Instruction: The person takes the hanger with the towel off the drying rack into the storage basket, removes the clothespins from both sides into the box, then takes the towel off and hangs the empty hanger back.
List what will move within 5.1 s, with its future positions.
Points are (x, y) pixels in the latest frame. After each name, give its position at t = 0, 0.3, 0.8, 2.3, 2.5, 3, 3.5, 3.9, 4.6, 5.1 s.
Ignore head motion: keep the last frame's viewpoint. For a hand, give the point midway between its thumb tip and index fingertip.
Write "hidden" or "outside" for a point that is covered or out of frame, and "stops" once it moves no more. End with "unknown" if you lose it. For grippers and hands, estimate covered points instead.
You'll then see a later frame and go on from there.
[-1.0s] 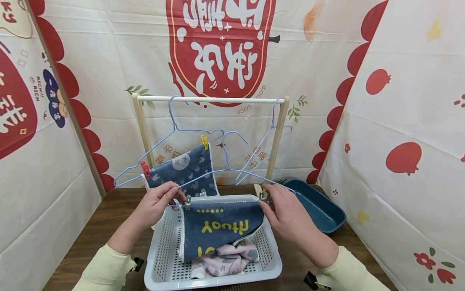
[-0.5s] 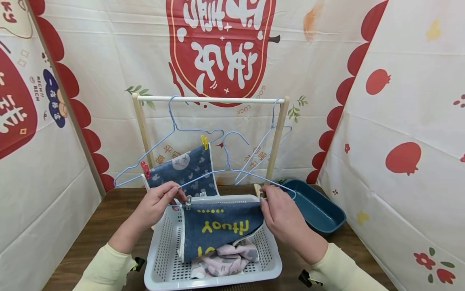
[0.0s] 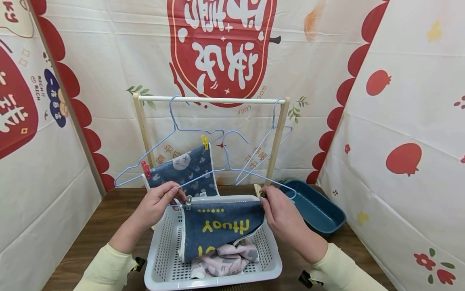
silver metal clothespin: (262, 195) (262, 196) (261, 200) (265, 194) (266, 193) (267, 192) (286, 177) (304, 164) (299, 170) (293, 181)
right hand: (266, 198) (266, 198) (266, 200) (272, 194) (272, 194) (270, 194) (290, 178) (307, 163) (303, 169) (301, 183)

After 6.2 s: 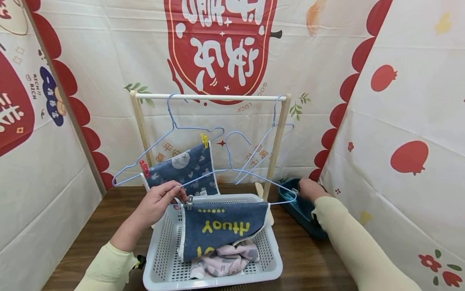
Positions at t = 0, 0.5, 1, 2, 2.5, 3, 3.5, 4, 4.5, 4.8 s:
blue towel with yellow lettering: (222, 227) (222, 227) (222, 227) (222, 227) (222, 228) (221, 227) (222, 227) (220, 227) (212, 236) (211, 238)

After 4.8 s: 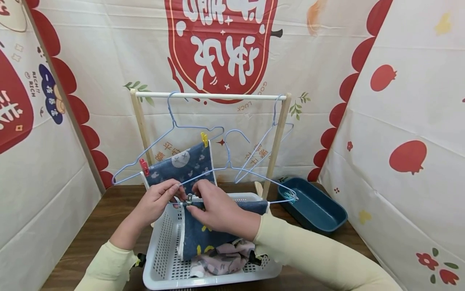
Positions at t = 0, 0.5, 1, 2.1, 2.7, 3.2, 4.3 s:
blue towel with yellow lettering: (211, 237) (211, 236) (210, 236) (215, 229) (215, 229) (217, 225) (218, 225)
silver metal clothespin: (189, 199) (188, 197) (188, 197) (194, 189) (199, 192) (220, 183) (298, 146)
right hand: (198, 200) (195, 200) (194, 201) (200, 192) (204, 194) (227, 179) (302, 145)

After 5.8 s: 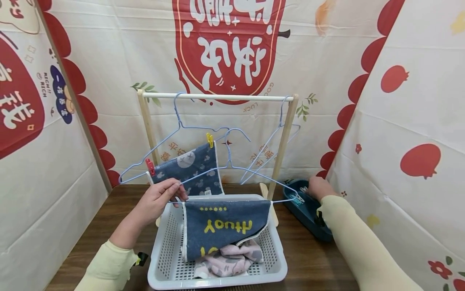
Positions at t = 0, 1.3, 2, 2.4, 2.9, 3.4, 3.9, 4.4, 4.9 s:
right hand: (315, 191) (314, 196) (306, 170) (297, 161) (250, 194) (236, 205) (236, 206) (235, 203) (235, 200)

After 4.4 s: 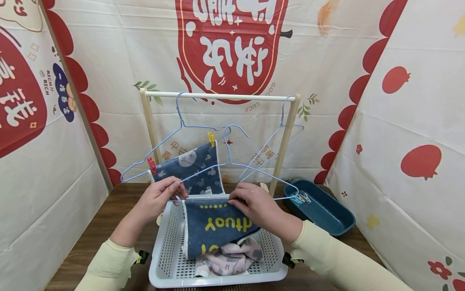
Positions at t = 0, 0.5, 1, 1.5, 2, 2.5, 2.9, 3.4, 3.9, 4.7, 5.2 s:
blue towel with yellow lettering: (224, 224) (223, 222) (220, 213) (219, 208) (222, 207) (223, 211) (227, 205) (233, 198) (237, 193) (243, 190) (243, 196)
right hand: (236, 203) (236, 199) (237, 191) (238, 185) (240, 179) (243, 174) (249, 170) (258, 160) (262, 154) (269, 144) (266, 150)

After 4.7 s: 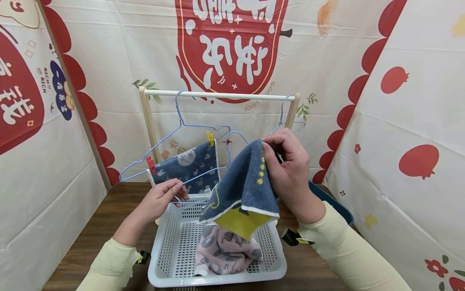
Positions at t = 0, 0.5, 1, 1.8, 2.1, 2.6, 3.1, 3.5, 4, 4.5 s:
blue towel with yellow lettering: (243, 189) (244, 195) (221, 223) (200, 245) (201, 249) (198, 254) (196, 254) (196, 253) (202, 249) (202, 249)
right hand: (270, 143) (266, 149) (230, 178) (202, 214) (204, 225) (206, 240) (211, 244) (213, 242) (232, 227) (258, 217)

